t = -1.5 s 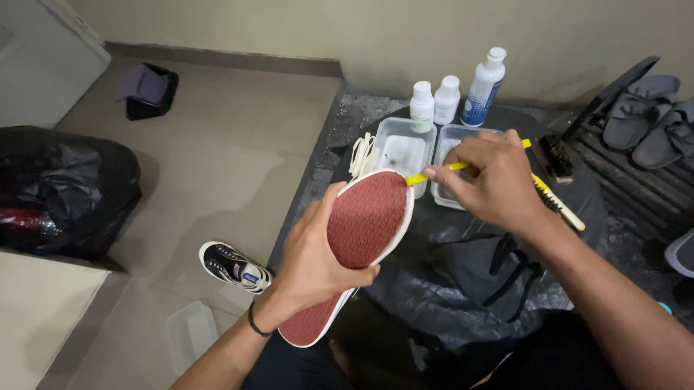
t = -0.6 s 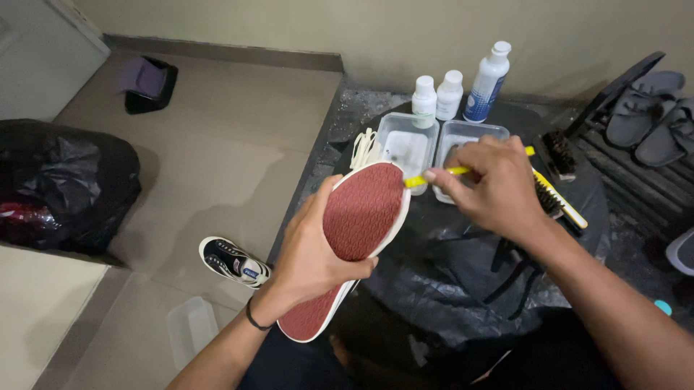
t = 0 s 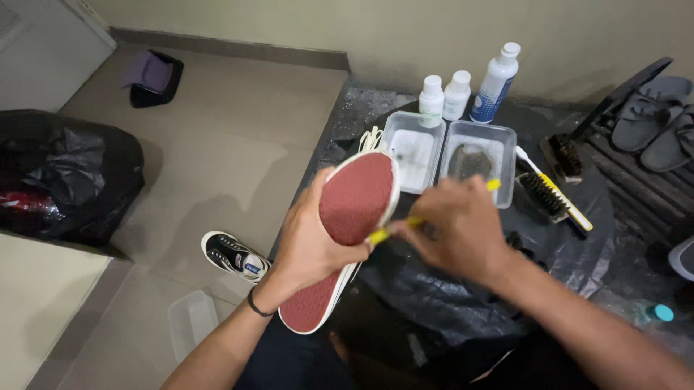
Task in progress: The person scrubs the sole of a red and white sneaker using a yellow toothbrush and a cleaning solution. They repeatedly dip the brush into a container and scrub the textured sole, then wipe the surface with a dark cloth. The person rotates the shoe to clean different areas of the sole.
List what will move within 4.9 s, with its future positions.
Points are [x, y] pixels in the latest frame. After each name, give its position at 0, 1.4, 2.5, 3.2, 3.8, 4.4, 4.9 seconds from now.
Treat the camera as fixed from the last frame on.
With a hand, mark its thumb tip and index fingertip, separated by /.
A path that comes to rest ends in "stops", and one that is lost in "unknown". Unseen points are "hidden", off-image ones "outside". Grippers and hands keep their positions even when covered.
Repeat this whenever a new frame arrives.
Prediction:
yellow toothbrush: [434, 213] [457, 188] [430, 222] [438, 207] [459, 189] [454, 195] [462, 181]
left hand: [369, 254]/[334, 173] [370, 256]/[335, 173] [370, 256]/[333, 172] [372, 254]/[335, 169] [379, 262]/[345, 176] [381, 263]/[346, 175] [374, 257]/[333, 171]
right hand: [399, 234]/[420, 233] [417, 200]/[438, 201] [391, 237]/[415, 237] [408, 226]/[426, 222] [417, 208]/[439, 209] [410, 215]/[439, 214] [426, 195]/[446, 198]

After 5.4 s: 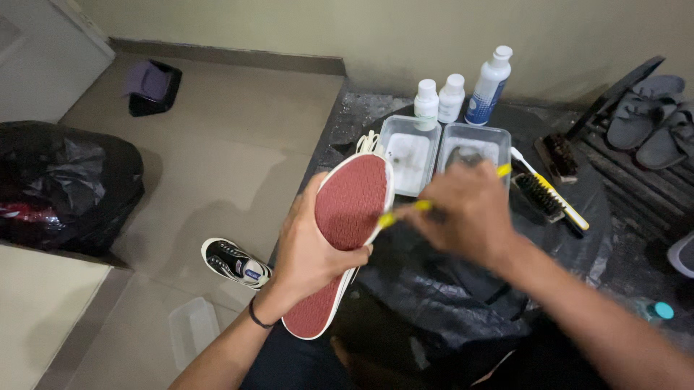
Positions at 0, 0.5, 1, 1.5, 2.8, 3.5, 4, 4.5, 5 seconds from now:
sneaker with red sole: [337, 244] [339, 247] [341, 245] [343, 235] [366, 240] [395, 261] [404, 265] [417, 261] [408, 263]
yellow toothbrush: [444, 197] [435, 212] [462, 181] [533, 139] [486, 182] [495, 188] stops
dark gray cloth: [480, 280] [480, 280] [480, 280] [480, 280] [480, 280] [511, 277] [604, 260] [578, 265] [550, 285]
left hand: [368, 257]/[328, 174] [372, 259]/[331, 177] [371, 259]/[328, 174] [370, 244]/[322, 175] [385, 245]/[353, 183] [409, 291]/[420, 216] [414, 303]/[431, 224] [470, 284]/[455, 183] [463, 281]/[472, 211]
right hand: [408, 214]/[429, 213] [399, 233]/[421, 234] [425, 198]/[446, 195] [519, 142]/[516, 141] [479, 190]/[487, 185] [507, 288]/[499, 264] [561, 279]/[567, 256] [475, 296]/[455, 238] [472, 289]/[461, 265]

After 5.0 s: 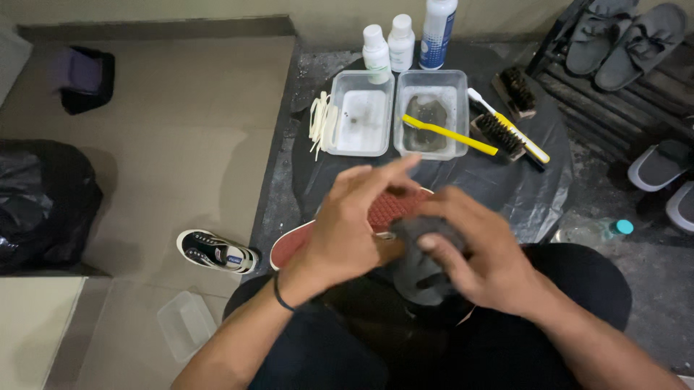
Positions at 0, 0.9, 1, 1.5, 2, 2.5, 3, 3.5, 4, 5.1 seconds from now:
sneaker with red sole: [360, 230] [364, 230] [365, 231] [366, 225] [369, 220] [374, 223] [379, 226] [370, 215] [370, 219] [361, 212]
dark gray cloth: [425, 260] [402, 255] [405, 257] [402, 242] [416, 231] [414, 239] [419, 244] [441, 213] [483, 198] [416, 262]
left hand: [419, 238]/[417, 165] [375, 286]/[364, 194] [378, 284]/[366, 192] [378, 274]/[367, 190] [381, 266]/[364, 180] [391, 268]/[370, 173] [397, 266]/[369, 180] [389, 253]/[357, 170] [390, 250]/[357, 172] [390, 245]/[343, 164]
right hand: [425, 246]/[414, 223] [373, 258]/[361, 245] [377, 257]/[364, 242] [386, 260]/[374, 247] [428, 242]/[414, 229] [402, 265]/[393, 255] [433, 284]/[420, 239] [438, 204]/[444, 195] [479, 174]/[488, 160] [411, 250]/[408, 241]

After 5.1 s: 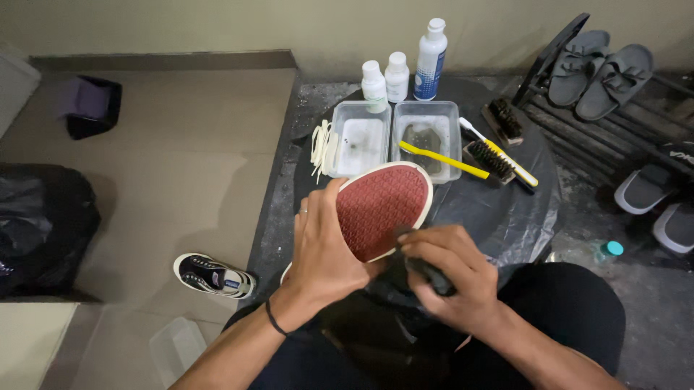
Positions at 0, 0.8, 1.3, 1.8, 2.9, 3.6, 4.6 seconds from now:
sneaker with red sole: [362, 231] [358, 226] [358, 224] [352, 224] [345, 248] [349, 247] [357, 240]
dark gray cloth: [418, 271] [388, 277] [438, 220] [406, 256] [352, 238] [366, 296] [380, 277]
left hand: [390, 262]/[345, 186] [390, 250]/[337, 183] [382, 258]/[337, 183] [376, 255]/[329, 177] [334, 197]/[342, 202] [356, 209]/[356, 208] [383, 252]/[354, 201]
right hand: [411, 266]/[408, 257] [395, 275]/[388, 266] [437, 215]/[437, 206] [401, 244]/[400, 237] [359, 236]/[347, 219] [362, 292]/[344, 284] [386, 249]/[383, 232]

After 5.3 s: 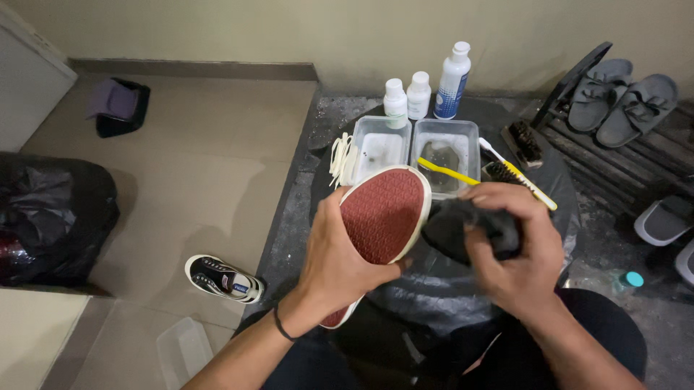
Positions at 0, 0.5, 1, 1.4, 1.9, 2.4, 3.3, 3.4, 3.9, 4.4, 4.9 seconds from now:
sneaker with red sole: [371, 241] [364, 236] [357, 229] [350, 225] [365, 239] [385, 252] [362, 266] [362, 269] [377, 278] stops
dark gray cloth: [470, 231] [425, 247] [407, 260] [429, 272] [439, 278] [439, 278] [439, 278] [439, 278] [451, 230] [428, 227] [422, 235]
left hand: [408, 273]/[351, 195] [394, 267]/[342, 188] [394, 254]/[334, 193] [388, 249]/[324, 184] [413, 261]/[340, 190] [374, 227]/[370, 200] [344, 206]/[381, 194] [340, 209]/[379, 202] [349, 212]/[397, 216] [349, 210]/[398, 219] [352, 208]/[395, 224]
right hand: [477, 224]/[485, 212] [420, 239]/[412, 238] [407, 276]/[398, 255] [442, 266]/[413, 258] [409, 245]/[406, 214] [425, 218]/[416, 207] [411, 228]/[413, 228] [429, 224]/[431, 217] [421, 206]/[420, 198] [408, 217]/[407, 196] [426, 216]/[405, 205]

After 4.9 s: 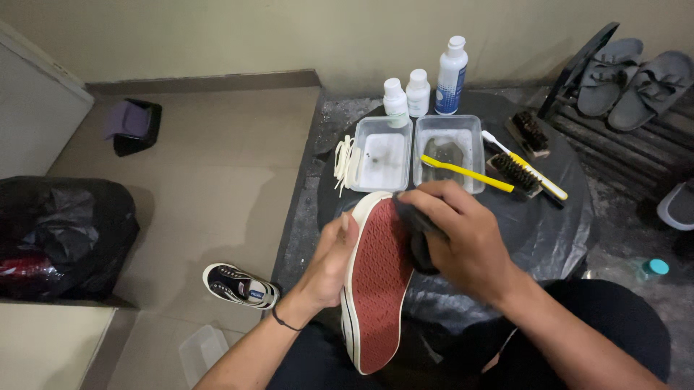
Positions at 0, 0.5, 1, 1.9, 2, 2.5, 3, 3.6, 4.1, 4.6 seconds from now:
sneaker with red sole: [377, 278] [369, 274] [360, 271] [346, 253] [341, 253] [344, 244] [343, 242] [360, 229] [365, 228] [355, 224]
yellow toothbrush: [467, 173] [467, 173] [467, 173] [467, 173] [467, 173] [467, 173] [467, 173] [466, 174] [468, 155] [469, 155]
dark gray cloth: [420, 232] [420, 250] [416, 257] [417, 288] [427, 289] [481, 276] [465, 273] [479, 273] stops
left hand: [348, 209]/[393, 223] [334, 206]/[388, 215] [319, 198]/[381, 201] [282, 189]/[358, 184] [274, 191]/[351, 180] [273, 189]/[340, 173] [280, 183]/[310, 158] [306, 149]/[345, 150] [326, 145]/[366, 147] [308, 161]/[355, 148]
right hand: [425, 214]/[402, 203] [424, 231]/[403, 213] [422, 245]/[401, 218] [401, 291]/[382, 285] [415, 297]/[397, 284] [458, 263]/[457, 242] [428, 294]/[444, 236] [459, 187]/[468, 178] [473, 171]/[472, 165] [473, 167]/[470, 159]

